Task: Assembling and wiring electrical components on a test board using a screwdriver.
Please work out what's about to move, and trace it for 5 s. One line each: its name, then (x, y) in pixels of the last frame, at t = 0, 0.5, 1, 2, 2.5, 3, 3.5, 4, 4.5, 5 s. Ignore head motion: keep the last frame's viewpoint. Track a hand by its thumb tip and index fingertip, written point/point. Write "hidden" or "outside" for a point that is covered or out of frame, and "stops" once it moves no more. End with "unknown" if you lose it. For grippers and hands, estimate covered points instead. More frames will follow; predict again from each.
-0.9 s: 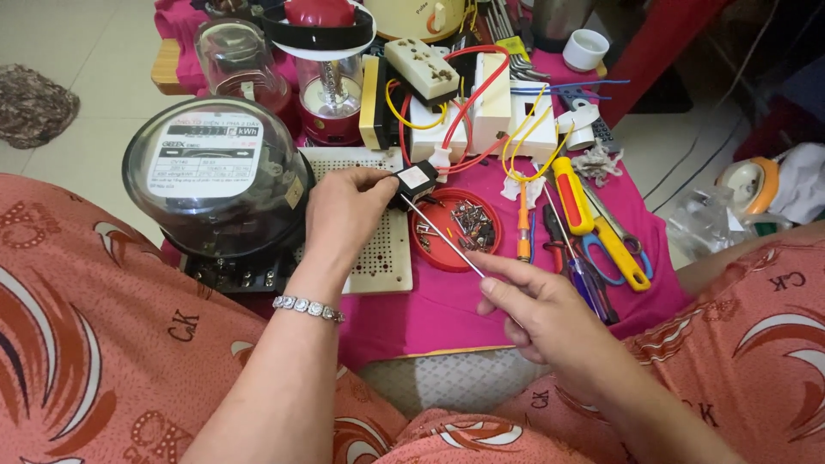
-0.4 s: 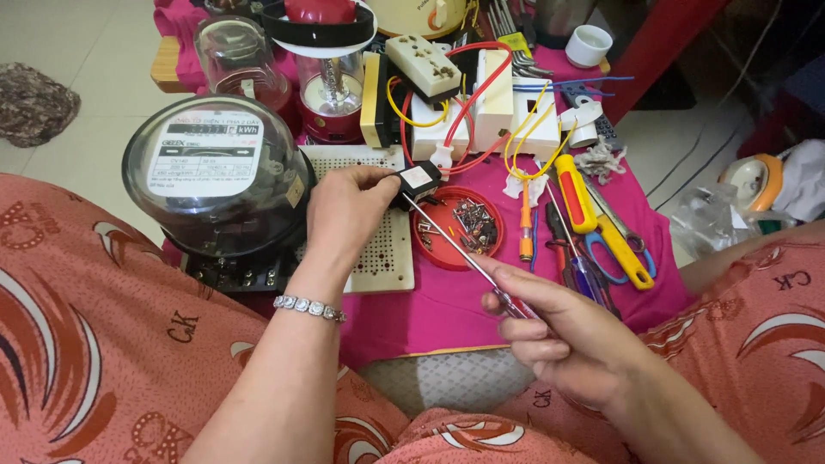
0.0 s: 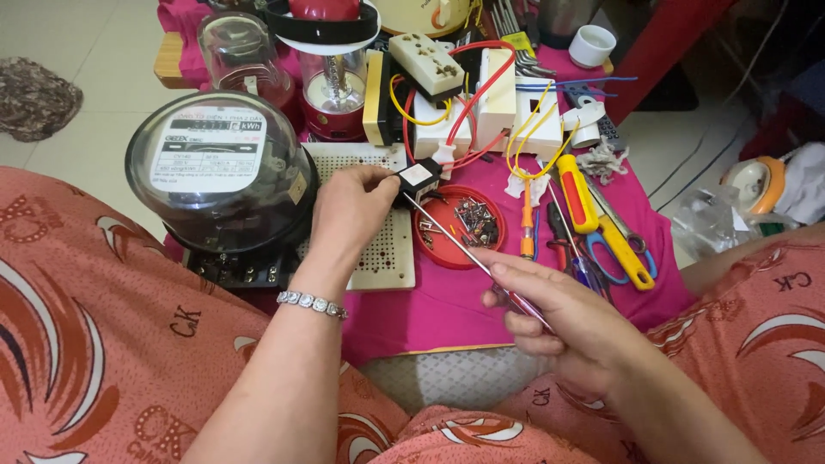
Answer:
long screwdriver with red handle: (481, 266) (494, 279) (485, 269) (485, 279) (480, 282) (481, 279) (486, 275) (485, 273) (478, 277) (485, 271)
right hand: (499, 275)/(473, 252) (511, 297)/(487, 270) (504, 288)/(483, 259) (493, 285)/(466, 274) (486, 289)/(472, 291) (486, 297)/(469, 269) (490, 295)/(477, 259) (496, 281)/(473, 258) (487, 285)/(464, 266) (489, 290)/(474, 252)

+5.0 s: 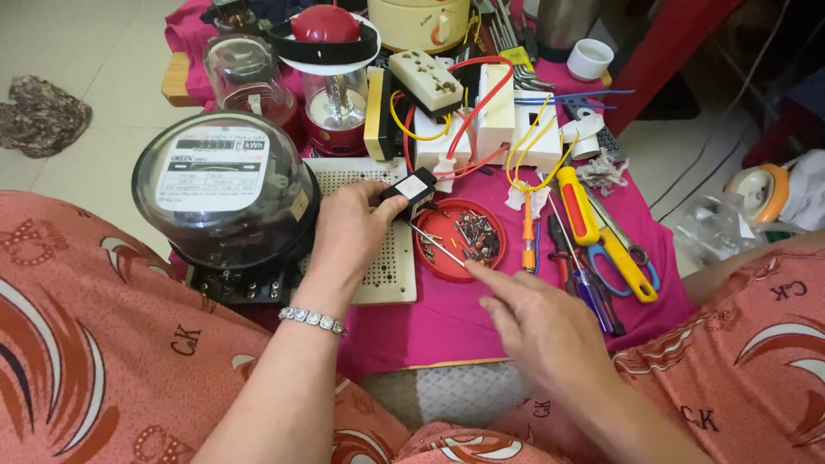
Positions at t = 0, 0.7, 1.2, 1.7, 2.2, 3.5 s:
small black circuit breaker with white label: (411, 193) (410, 189) (412, 188) (414, 188) (416, 189) (403, 165)
left hand: (398, 202)/(386, 193) (398, 198)/(383, 188) (399, 202)/(387, 187) (400, 201)/(389, 188) (402, 199)/(391, 188) (411, 190)/(388, 160)
right hand: (489, 304)/(473, 266) (487, 308)/(477, 268) (489, 309)/(481, 276) (485, 296)/(482, 278) (480, 306)/(479, 276) (471, 316)/(461, 279)

